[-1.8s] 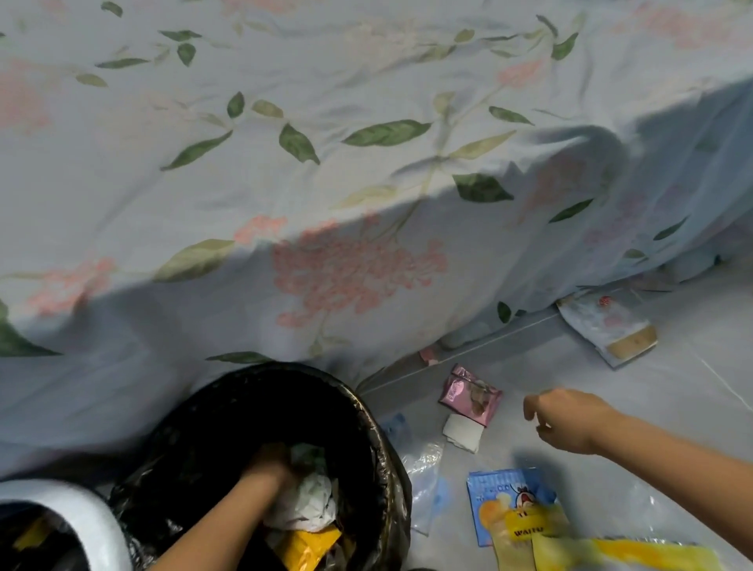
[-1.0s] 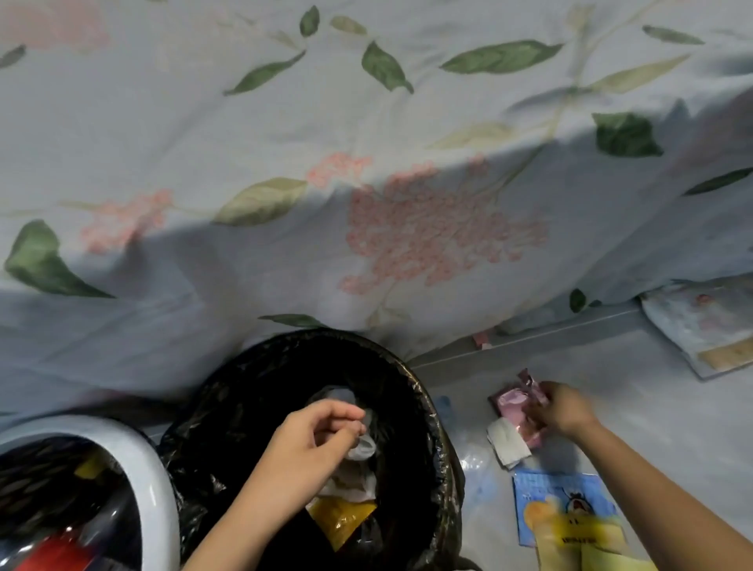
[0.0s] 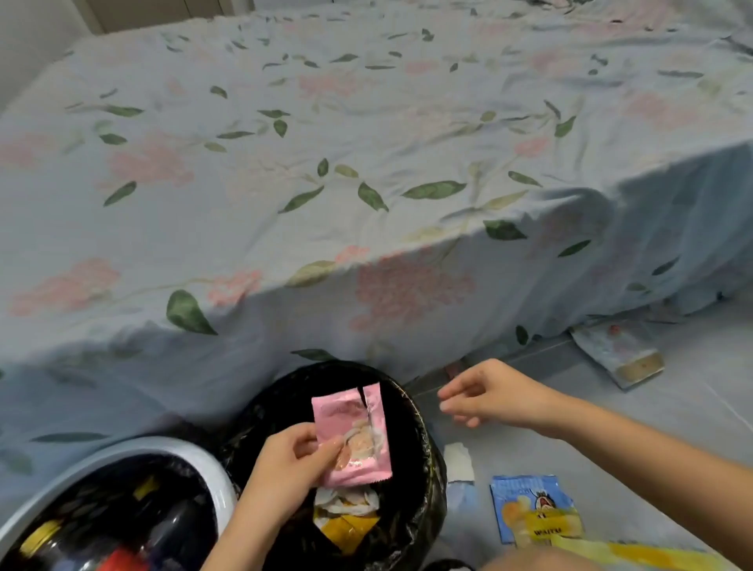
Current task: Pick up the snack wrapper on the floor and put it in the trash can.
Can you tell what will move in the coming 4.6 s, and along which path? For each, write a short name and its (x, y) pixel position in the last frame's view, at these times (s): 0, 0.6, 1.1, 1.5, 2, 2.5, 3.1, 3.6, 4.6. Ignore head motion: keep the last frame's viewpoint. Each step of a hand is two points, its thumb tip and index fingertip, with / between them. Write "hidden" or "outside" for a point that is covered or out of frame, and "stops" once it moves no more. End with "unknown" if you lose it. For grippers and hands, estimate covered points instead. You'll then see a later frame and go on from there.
pink snack wrapper: (352, 436) (341, 487) (340, 473) stops
small pink wrapper scrap: (453, 370) (453, 370) (459, 389) (465, 407) (475, 435) (384, 383) (336, 447) (342, 465) hidden
folded white tissue: (459, 463) (459, 463) (459, 463) (459, 463) (459, 463) (459, 463) (459, 463) (452, 456) (415, 382)
left hand: (347, 445)/(344, 450) (328, 487)/(320, 481) (326, 450)/(317, 443) (337, 430)/(341, 425) (362, 415)/(369, 417) (393, 398)/(398, 387) (345, 440)/(350, 470) (348, 451)/(335, 467) (414, 385)/(413, 382)
right hand: (438, 406)/(436, 401) (490, 393)/(490, 397) (449, 376)/(459, 371) (451, 380)/(457, 377) (471, 427)/(472, 421) (385, 390)/(390, 383) (527, 457)/(522, 466) (454, 459)/(452, 435) (413, 372)/(427, 382)

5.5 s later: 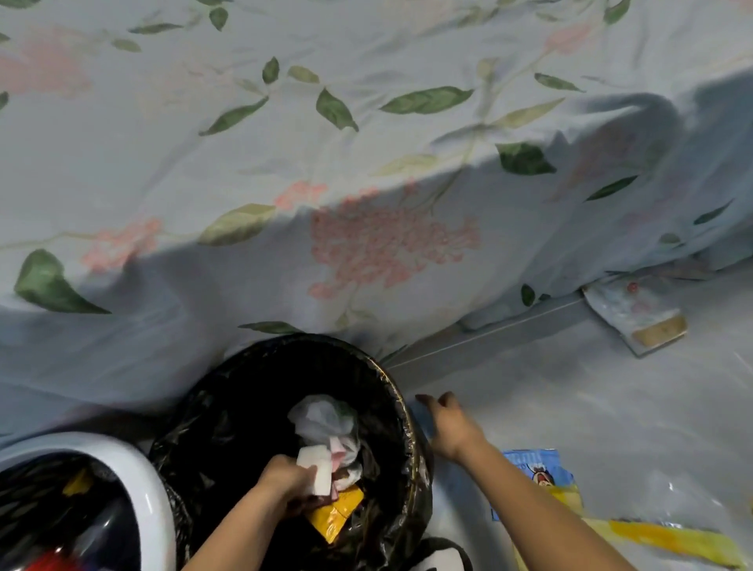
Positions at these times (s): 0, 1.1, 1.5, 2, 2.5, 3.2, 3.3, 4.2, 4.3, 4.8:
blue and translucent wrapper: (424, 421) (506, 396) (479, 432) (262, 528) (339, 460) (452, 457) stops
blue cartoon snack wrapper: (537, 474) (537, 474) (537, 474) (537, 474) (537, 474) (521, 482) (517, 483) (613, 383) (606, 379) (565, 376)
left hand: (314, 474)/(308, 478) (324, 416)/(329, 402) (441, 377)/(426, 365) (294, 444)/(281, 432) (307, 414)/(289, 392) (324, 388)/(341, 384) (332, 369)/(343, 362) (626, 417)/(618, 409) (619, 434)/(609, 411) (554, 413)/(550, 394)
right hand: (417, 441)/(418, 394) (526, 378)/(543, 383) (521, 352)/(507, 347) (562, 426)/(553, 414) (616, 431)/(607, 426) (524, 480)/(538, 441) (522, 478)/(538, 454) (613, 388)/(615, 392) (607, 387)/(611, 392) (637, 437)/(637, 439)

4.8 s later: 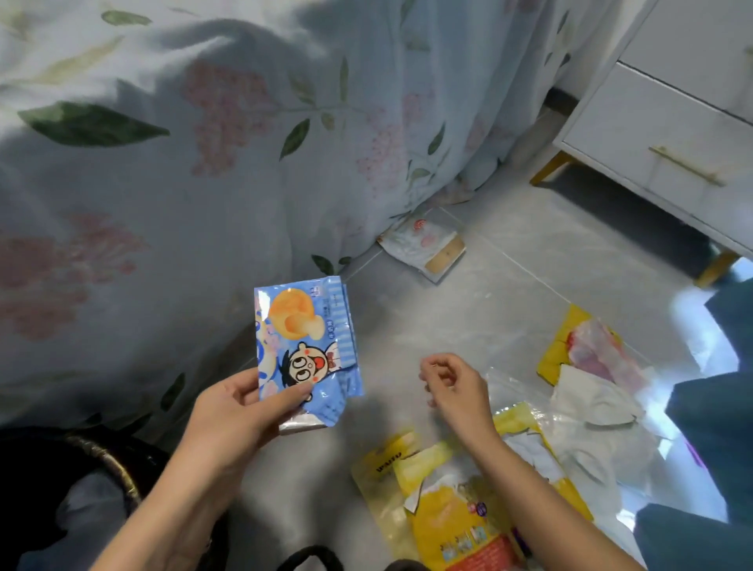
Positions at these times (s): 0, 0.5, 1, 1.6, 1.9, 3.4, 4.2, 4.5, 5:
blue cartoon snack wrapper: (306, 351) (319, 361) (225, 355) outside outside hidden (148, 566) stops
clear plastic bags: (512, 391) (487, 400) (510, 352) (391, 418) hidden outside outside outside outside
left hand: (309, 393)/(307, 373) (346, 403)/(329, 384) (234, 420)/(244, 384) outside outside (127, 413)/(123, 383) outside/(77, 438) (70, 470)/(97, 412) outside
right hand: (424, 366)/(422, 368) (493, 400)/(500, 380) (527, 313)/(540, 331) (424, 419)/(432, 418) unknown

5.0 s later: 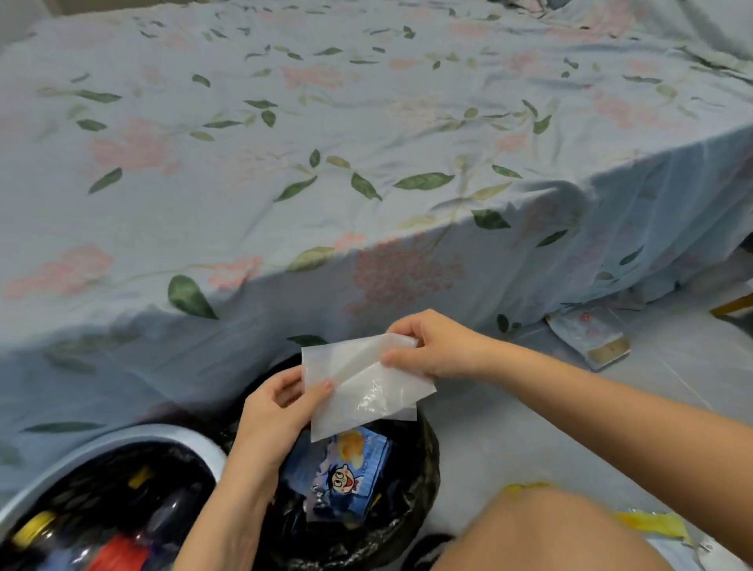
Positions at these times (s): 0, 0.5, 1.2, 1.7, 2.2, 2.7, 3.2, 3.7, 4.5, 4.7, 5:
clear plastic bags: (362, 383) (332, 484) (352, 477) stops
white snack pouch with red logo: (589, 336) (589, 336) (589, 336) (589, 336) (590, 333) (565, 344) (587, 330) (487, 309) (408, 373) (412, 372) (418, 374)
left hand: (330, 383)/(324, 367) (258, 390)/(270, 386) (377, 372)/(387, 368) (553, 355)/(554, 363) (540, 350)/(538, 360) (553, 337)/(538, 338) (587, 320)/(584, 315) (478, 305)/(475, 289) (310, 286)/(378, 337) (384, 337)/(396, 351) (384, 346)/(385, 357)
right hand: (381, 355)/(382, 359) (353, 446)/(348, 443) (461, 368)/(451, 365) (629, 393)/(643, 387) (569, 347)/(587, 338) (578, 351)/(579, 356) (633, 327)/(598, 337) (524, 263)/(492, 269) (432, 352)/(421, 344) (438, 346)/(434, 355) (443, 358)/(413, 316)

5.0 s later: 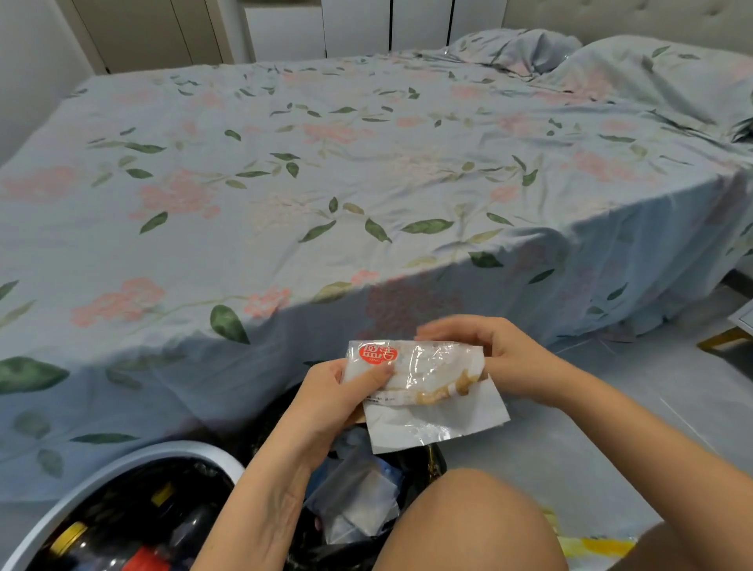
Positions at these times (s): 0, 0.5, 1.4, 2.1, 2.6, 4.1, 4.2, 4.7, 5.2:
white snack pouch with red logo: (424, 391) (389, 392) (343, 499) (405, 445) stops
torn white wrapper scrap: (488, 402) (488, 402) (488, 402) (488, 402) (488, 402) hidden (520, 440) (434, 329) hidden
trash can with black liner: (344, 483) (344, 483) (344, 483) (344, 483) (351, 457) (407, 435) (410, 434) (417, 426) (419, 422)
left hand: (395, 367)/(394, 378) (369, 373)/(365, 371) (305, 437)/(314, 419) (400, 496)/(400, 470) (433, 532)/(431, 527) (495, 489)/(489, 486) (494, 489)/(485, 488) (491, 491)/(476, 485) (490, 470)/(476, 461)
right hand: (444, 378)/(419, 342) (399, 379)/(398, 371) (363, 453)/(363, 445) (408, 370)/(412, 380) (549, 425)/(548, 424) (511, 443)/(512, 440) (523, 441)/(527, 440) (441, 341)/(454, 334) (406, 411)/(414, 400)

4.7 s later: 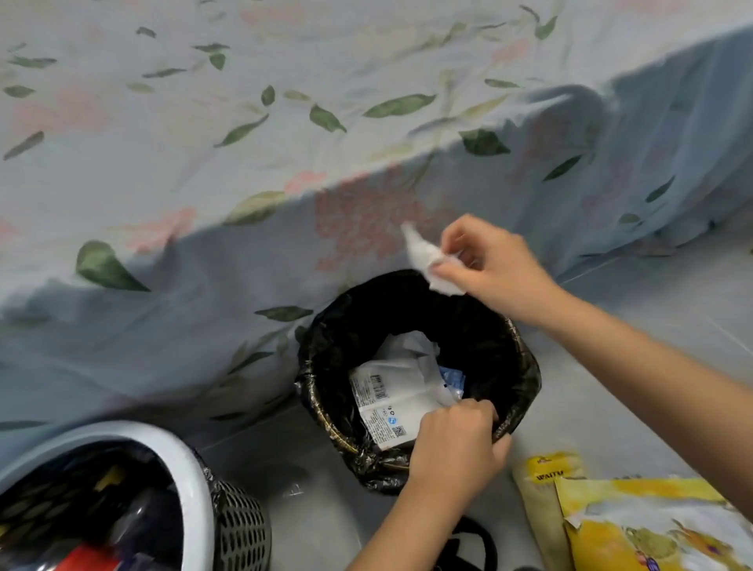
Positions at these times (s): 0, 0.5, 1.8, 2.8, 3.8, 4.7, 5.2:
trash can with black liner: (414, 374) (409, 374) (417, 377) (407, 380) (383, 414) stops
large yellow snack bag: (653, 527) (653, 527) outside (650, 303) (437, 391) (397, 383) (421, 410)
left hand: (504, 449)/(485, 442) (502, 425)/(483, 414) (515, 424)/(494, 418) (525, 430)/(493, 429) (381, 351)/(389, 340) (385, 354)/(389, 341) (387, 388)/(390, 352)
right hand: (427, 266)/(444, 254) (392, 361)/(401, 346) (620, 531)/(630, 522) (684, 263)/(662, 248) (475, 375)/(459, 335) (503, 408)/(431, 348) (452, 377)/(440, 344)

